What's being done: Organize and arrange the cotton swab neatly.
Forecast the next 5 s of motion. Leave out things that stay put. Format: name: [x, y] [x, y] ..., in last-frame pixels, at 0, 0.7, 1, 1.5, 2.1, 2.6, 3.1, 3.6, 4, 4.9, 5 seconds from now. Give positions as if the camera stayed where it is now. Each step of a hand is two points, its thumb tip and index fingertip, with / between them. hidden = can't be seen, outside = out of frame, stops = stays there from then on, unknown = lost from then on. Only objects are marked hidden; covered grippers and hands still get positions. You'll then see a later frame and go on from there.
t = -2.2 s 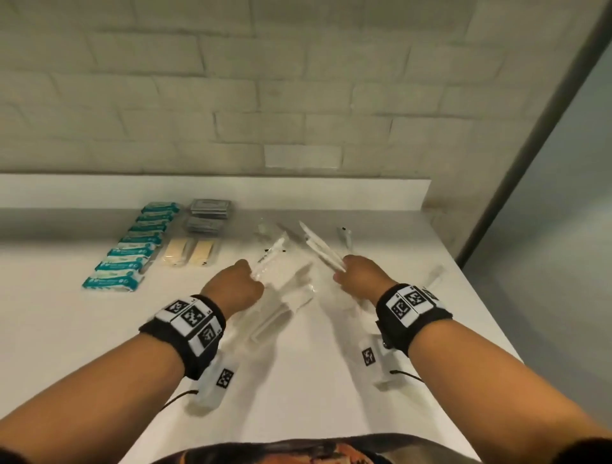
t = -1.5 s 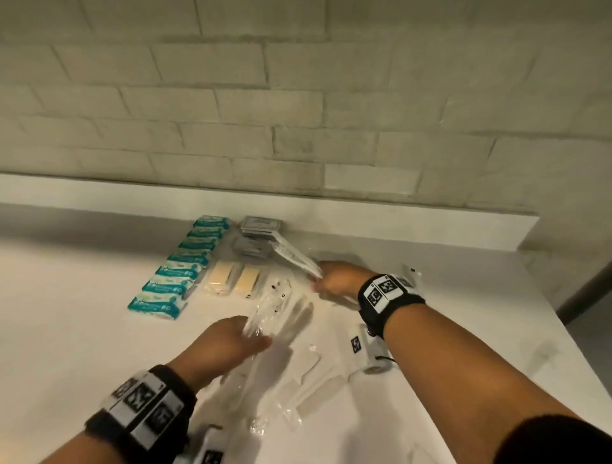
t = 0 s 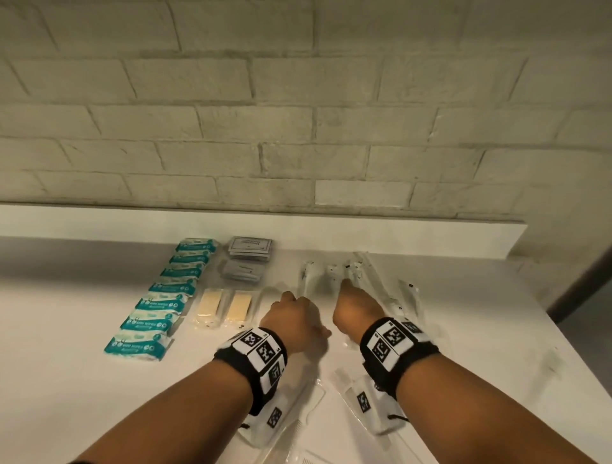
pair of wrapped white swab sticks: [308, 282] [320, 285] [299, 270] [295, 268] [295, 266] [291, 272] stops
wrapped white swab stick: [349, 274] [356, 281] [356, 281] [356, 273] [312, 264] [309, 270] stops
wrapped white swab stick: [363, 278] [363, 278] [363, 278] [363, 278] [363, 278] [350, 267] [328, 284] [321, 271] stops
wrapped white swab stick: [375, 281] [375, 281] [375, 281] [375, 281] [375, 281] [375, 281] [375, 281] [366, 264] [354, 287] [334, 277] [334, 277]
left hand: [322, 330]/[306, 302] [300, 324]/[309, 312] [293, 307]/[294, 299] [299, 307]/[306, 282] [309, 302]/[309, 281] [311, 307]/[321, 286] [316, 320]/[320, 293] [331, 321]/[334, 291] [329, 319]/[334, 292] [342, 323]/[345, 289] [342, 325]/[346, 292]
right hand: [341, 312]/[345, 290] [322, 328]/[324, 316] [299, 303]/[302, 299] [362, 295]/[360, 280] [318, 285]/[317, 287] [362, 275]/[364, 264] [337, 279]/[333, 274] [365, 271]/[374, 274] [371, 279]/[341, 263] [412, 293]/[420, 280] [411, 308]/[414, 294]

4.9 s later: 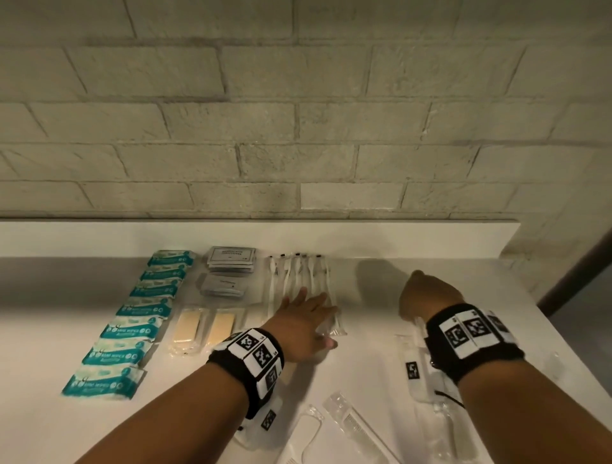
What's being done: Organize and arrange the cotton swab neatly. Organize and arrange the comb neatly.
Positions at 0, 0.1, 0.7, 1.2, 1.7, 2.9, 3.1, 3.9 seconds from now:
wrapped white swab stick: hidden [404, 307] [350, 303] [335, 290] [334, 289] [334, 284] stops
white comb in clear wrapper: hidden hidden hidden hidden hidden [405, 380] [345, 387] [345, 387]
left hand: [336, 340]/[338, 302] [336, 342]/[339, 304] [335, 341]/[337, 301] [334, 343]/[335, 301] [335, 338]/[333, 293] [455, 451]/[461, 421] outside/[318, 425] outside
right hand: [409, 302]/[415, 287] [408, 318]/[410, 301] [351, 318]/[362, 312] [336, 296]/[334, 275] [338, 297]/[346, 271] outside outside outside

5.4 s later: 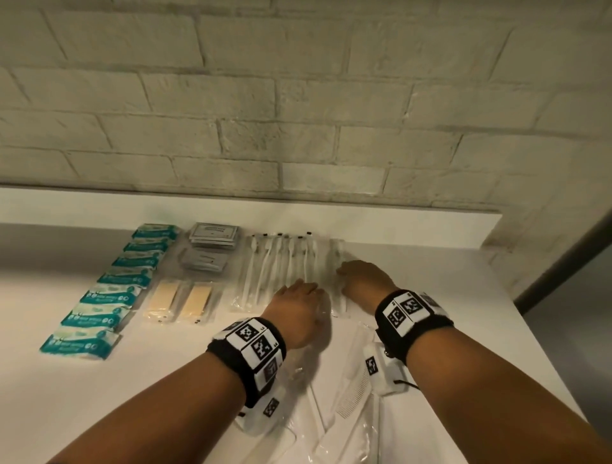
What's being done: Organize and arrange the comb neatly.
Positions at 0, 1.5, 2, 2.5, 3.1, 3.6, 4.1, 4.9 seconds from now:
wrapped white swab stick: [338, 276] [328, 269] stops
white comb in clear wrapper: hidden [263, 419] [282, 397] [350, 293] [377, 256] [368, 330] [353, 276] [355, 273]
white comb in clear wrapper: hidden [275, 406] [292, 395] [358, 302] [379, 259] [392, 325] [382, 304] [369, 274]
white comb in clear wrapper: hidden [367, 381] [393, 394] [418, 304] [412, 296] [411, 280] [397, 277] [412, 276]
white comb in clear wrapper: [354, 373] [354, 373] [353, 443] [447, 337] [442, 313] stops
left hand: [320, 317]/[324, 288] [279, 422]/[266, 366] [285, 451]/[270, 438] [389, 306]/[371, 291] [375, 256]/[377, 258] [379, 302]/[377, 304] [369, 318]/[368, 296] [377, 314]/[379, 304]
right hand: [346, 281]/[340, 271] [424, 410]/[400, 389] outside/[390, 462] [425, 334]/[430, 313] [425, 262]/[427, 261] [430, 304]/[421, 300] [401, 316]/[392, 281] [420, 298]/[433, 291]

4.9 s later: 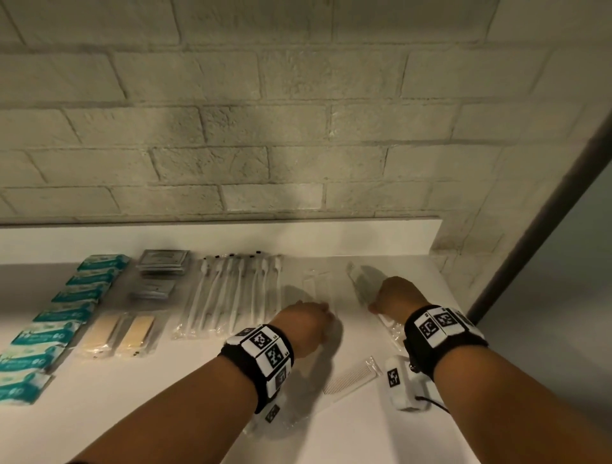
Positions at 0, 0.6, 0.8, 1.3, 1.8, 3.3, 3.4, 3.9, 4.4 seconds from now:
white comb in clear wrapper: [363, 287] [342, 303] [342, 299] [343, 289] stops
white comb in clear wrapper: [387, 323] [383, 306] [382, 301] [380, 290] [375, 302] [362, 288] stops
white comb in clear wrapper: [339, 387] [339, 387] [339, 387] [339, 387] [339, 387] [327, 405] [316, 410] outside [219, 427]
left hand: [321, 329]/[327, 318] [315, 325]/[322, 314] [315, 325]/[322, 314] [342, 333]/[343, 322] [340, 333]/[343, 322] [309, 423]/[310, 388] [288, 432]/[292, 396] outside [198, 445]/[202, 438]
right hand: [368, 309]/[382, 300] [350, 317]/[353, 298] [347, 320]/[354, 293] [375, 297]/[384, 294] [385, 290]/[382, 283] outside outside outside outside

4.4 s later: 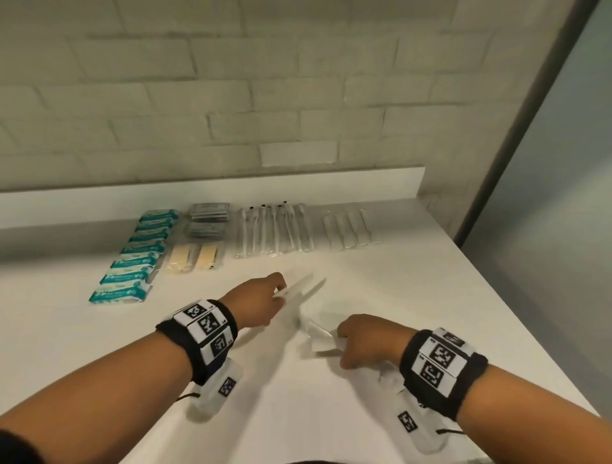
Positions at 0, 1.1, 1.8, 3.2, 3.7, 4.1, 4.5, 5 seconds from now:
white comb in clear wrapper: [295, 287] [410, 215] [406, 212] [432, 179] stops
white comb in clear wrapper: [325, 333] [424, 218] [410, 226] [433, 250] [440, 254] [414, 192] [411, 214] [415, 211]
white comb in clear wrapper: [335, 349] [460, 209] [470, 180] [470, 180] [470, 180] [470, 180] [470, 180] [463, 193]
left hand: [283, 297]/[284, 295] [389, 242]/[383, 232] [377, 236]/[379, 236] [379, 232]/[375, 238] [399, 236]/[375, 224] [396, 237]/[373, 229] [395, 236]/[373, 229] [387, 218]/[372, 229]
right hand: [347, 357]/[345, 349] [410, 231]/[410, 235] [402, 227]/[394, 219] [445, 265]/[424, 248] [422, 249]/[426, 249] [420, 173]/[419, 172] [418, 241]/[421, 236] [426, 253]/[411, 249]

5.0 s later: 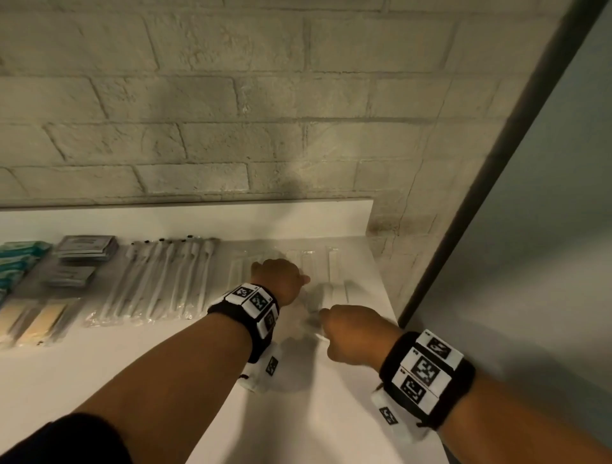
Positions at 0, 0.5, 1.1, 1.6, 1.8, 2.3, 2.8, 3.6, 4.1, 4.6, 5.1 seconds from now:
white comb in clear wrapper: [337, 276] [337, 276] [337, 276] [339, 266] [339, 266] [336, 263] [330, 272] stops
white comb in clear wrapper: [323, 327] [370, 290] [364, 286] hidden hidden hidden [352, 275] stops
left hand: [307, 274]/[291, 283] [335, 298]/[336, 286] [343, 306]/[337, 289] [304, 306]/[314, 279] [308, 308]/[318, 278] [297, 308]/[304, 273] [277, 307]/[281, 275] [245, 321]/[256, 288] [224, 325]/[234, 291] [225, 319]/[236, 284] [240, 325]/[258, 286]
right hand: [338, 341]/[325, 327] [376, 292]/[360, 270] [367, 297]/[360, 272] [345, 297]/[330, 280] [347, 299]/[331, 281] [340, 292]/[323, 278] [312, 297]/[298, 280] [288, 313]/[275, 294] [255, 315]/[254, 296] [261, 312]/[252, 292] [282, 306]/[280, 288]

